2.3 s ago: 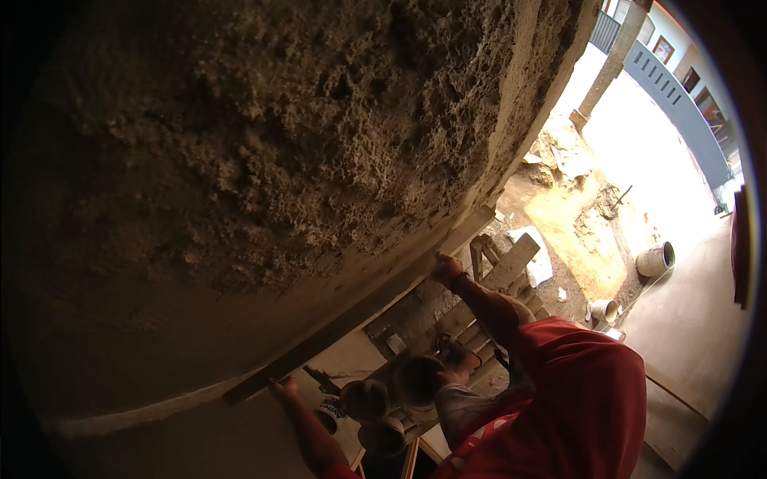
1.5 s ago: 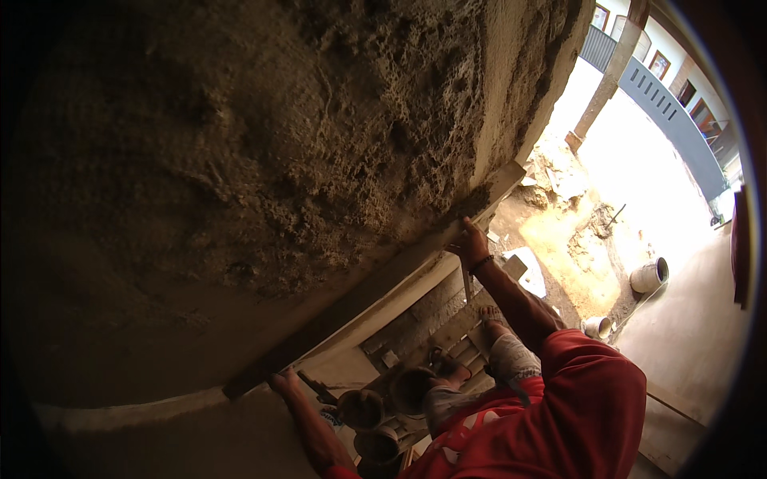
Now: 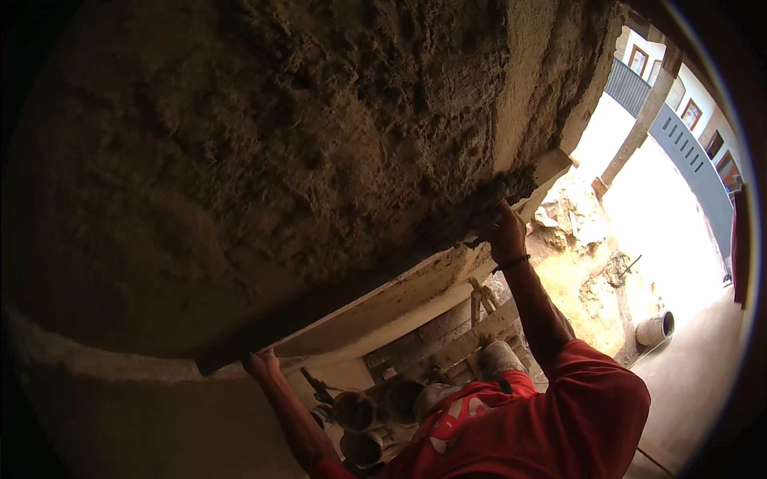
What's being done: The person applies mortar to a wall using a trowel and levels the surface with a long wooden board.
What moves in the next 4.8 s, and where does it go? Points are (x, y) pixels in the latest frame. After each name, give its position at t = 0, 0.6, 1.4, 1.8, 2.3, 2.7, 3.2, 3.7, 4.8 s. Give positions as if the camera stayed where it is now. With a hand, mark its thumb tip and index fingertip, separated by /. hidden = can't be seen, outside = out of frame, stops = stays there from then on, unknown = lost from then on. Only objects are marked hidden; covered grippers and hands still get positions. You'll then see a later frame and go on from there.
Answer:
long wooden screed board: (383, 268) (404, 240) (411, 358) (390, 444) outside outside outside outside (334, 310)
left hand: (235, 340)/(239, 333) (234, 326)/(239, 314) (290, 452)/(287, 445) outside outside outside outside outside (209, 368)/(214, 361)
right hand: (479, 223)/(489, 207) (529, 184)/(540, 153) (489, 300)/(480, 300) (432, 395)/(422, 394) (403, 429)/(404, 436) (407, 423)/(416, 422) (426, 319)/(428, 316) (438, 353)/(438, 352) (447, 260)/(441, 256)

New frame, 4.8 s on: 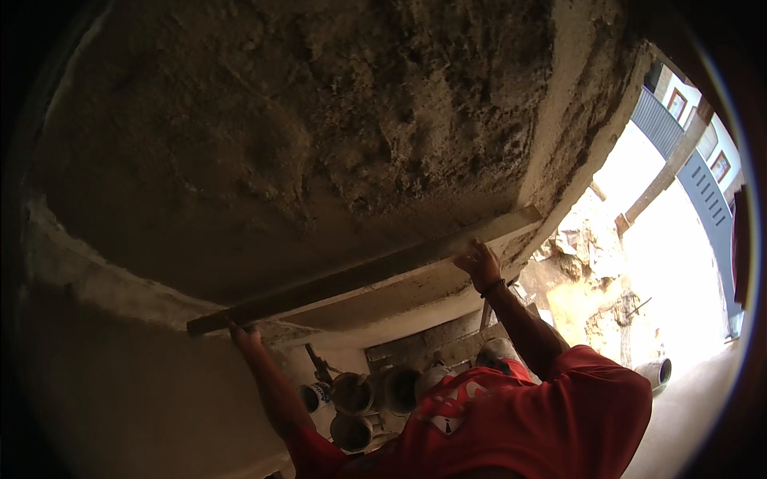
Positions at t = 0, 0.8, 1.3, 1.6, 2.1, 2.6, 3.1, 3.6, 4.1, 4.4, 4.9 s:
long wooden screed board: (366, 275) (379, 230) (365, 250) (394, 207) (380, 207) (381, 180) (325, 179) (365, 186) (304, 100) (294, 125) (325, 224)
left hand: (226, 316)/(231, 311) (199, 279)/(200, 276) (207, 295)/(198, 290) (207, 282)/(195, 277) (189, 280)/(196, 274) (166, 276)/(173, 272) (156, 259)/(167, 254) (162, 271)/(167, 266) (127, 233)/(137, 231) (133, 236)/(144, 233) (174, 276)/(181, 273)
right hand: (476, 245)/(471, 242) (528, 181)/(515, 182) (470, 221)/(468, 227) (535, 158)/(527, 165) (519, 157)/(508, 166) (537, 117)/(523, 128) (539, 110)/(543, 96) (515, 128)/(504, 143) (564, 39)/(586, 1) (554, 57)/(565, 27) (515, 165)/(500, 175)

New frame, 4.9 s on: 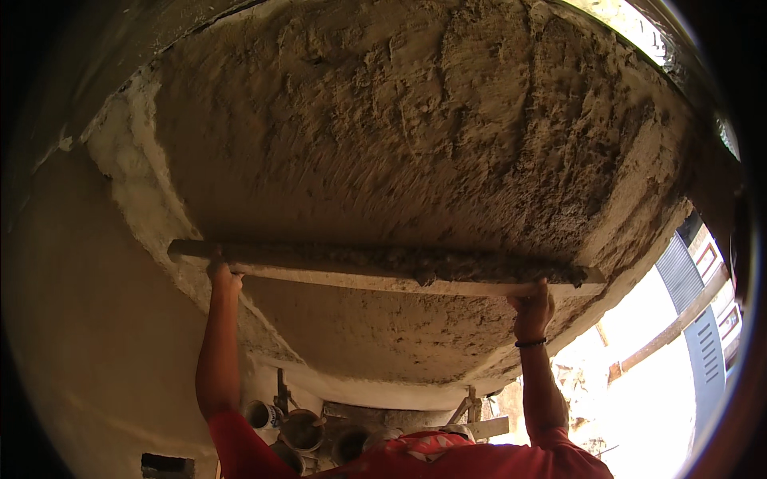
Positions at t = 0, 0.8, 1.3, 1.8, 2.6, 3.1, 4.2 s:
long wooden screed board: (383, 271) (459, 164) (421, 294) (389, 370) outside outside outside
left hand: (217, 243)/(221, 245) (199, 159)/(208, 159) (247, 264)/(255, 259) (238, 354)/(243, 348) unknown
right hand: (546, 280)/(531, 286) (606, 208)/(629, 184) (552, 296)/(536, 305) (491, 374)/(485, 378) (364, 437)/(361, 442) (402, 414)/(402, 408) (354, 473)/(324, 466)

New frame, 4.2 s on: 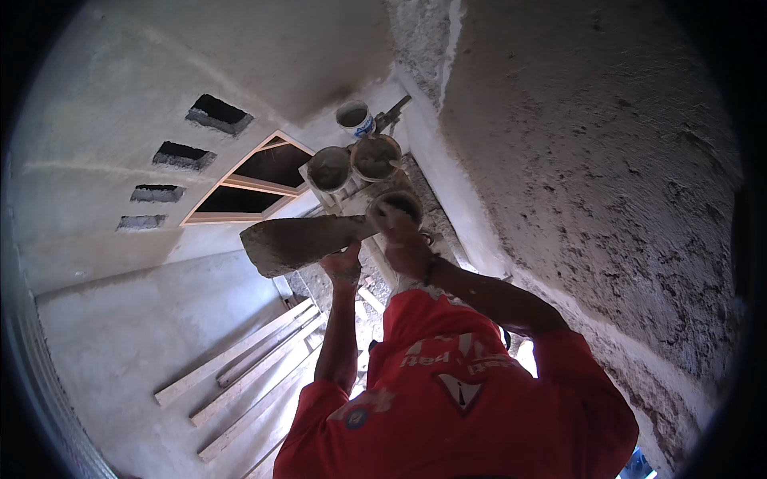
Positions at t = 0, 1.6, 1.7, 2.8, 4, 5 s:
long wooden screed board: (326, 236) (522, 197) (534, 195) hidden hidden (423, 96)
left hand: (354, 237)/(338, 223) (367, 8)/(385, 4) (375, 4)/(391, 3) unknown
right hand: (388, 244)/(374, 213) (567, 328)/(563, 321) (575, 334)/(571, 326) unknown

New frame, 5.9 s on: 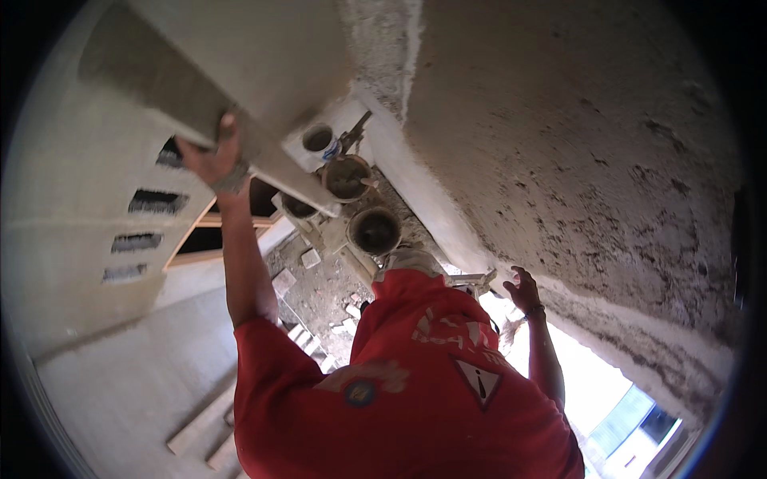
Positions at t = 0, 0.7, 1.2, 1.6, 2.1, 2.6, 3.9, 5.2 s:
long wooden screed board: (234, 134) (312, 109) (297, 49) (283, 52) (291, 76) (305, 65) (358, 77) (349, 88)
left hand: (230, 113)/(194, 111) (309, 38)/(292, 17) outside (286, 20)/(271, 17) (295, 46)/(279, 42) (311, 46)/(298, 37) (381, 58)/(365, 38) (381, 265)/(379, 265)
right hand: (505, 285)/(513, 267) (492, 315)/(501, 305) (509, 317)/(515, 309) (506, 319)/(512, 312) (508, 331)/(512, 324) (505, 332)/(509, 326) (488, 349)/(494, 347) (503, 368)/(509, 360)

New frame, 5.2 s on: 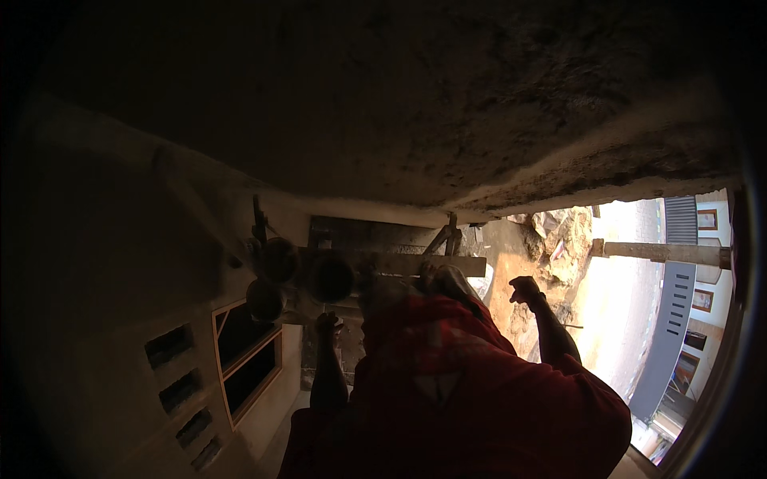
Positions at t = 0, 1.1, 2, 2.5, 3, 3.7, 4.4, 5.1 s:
left hand: (333, 315)/(332, 317) (321, 318)/(318, 318) (345, 370)/(344, 373) (352, 361)/(352, 364) (340, 335)/(336, 339) (317, 296)/(303, 299) (307, 285)/(296, 291) (307, 286)/(295, 292)
right hand: (511, 292)/(510, 282) (493, 254)/(491, 253) (443, 211)/(443, 217) (450, 219)/(445, 226) (370, 235)/(371, 239) (335, 233)/(334, 235) (252, 239)/(243, 237) (244, 236)/(241, 232)

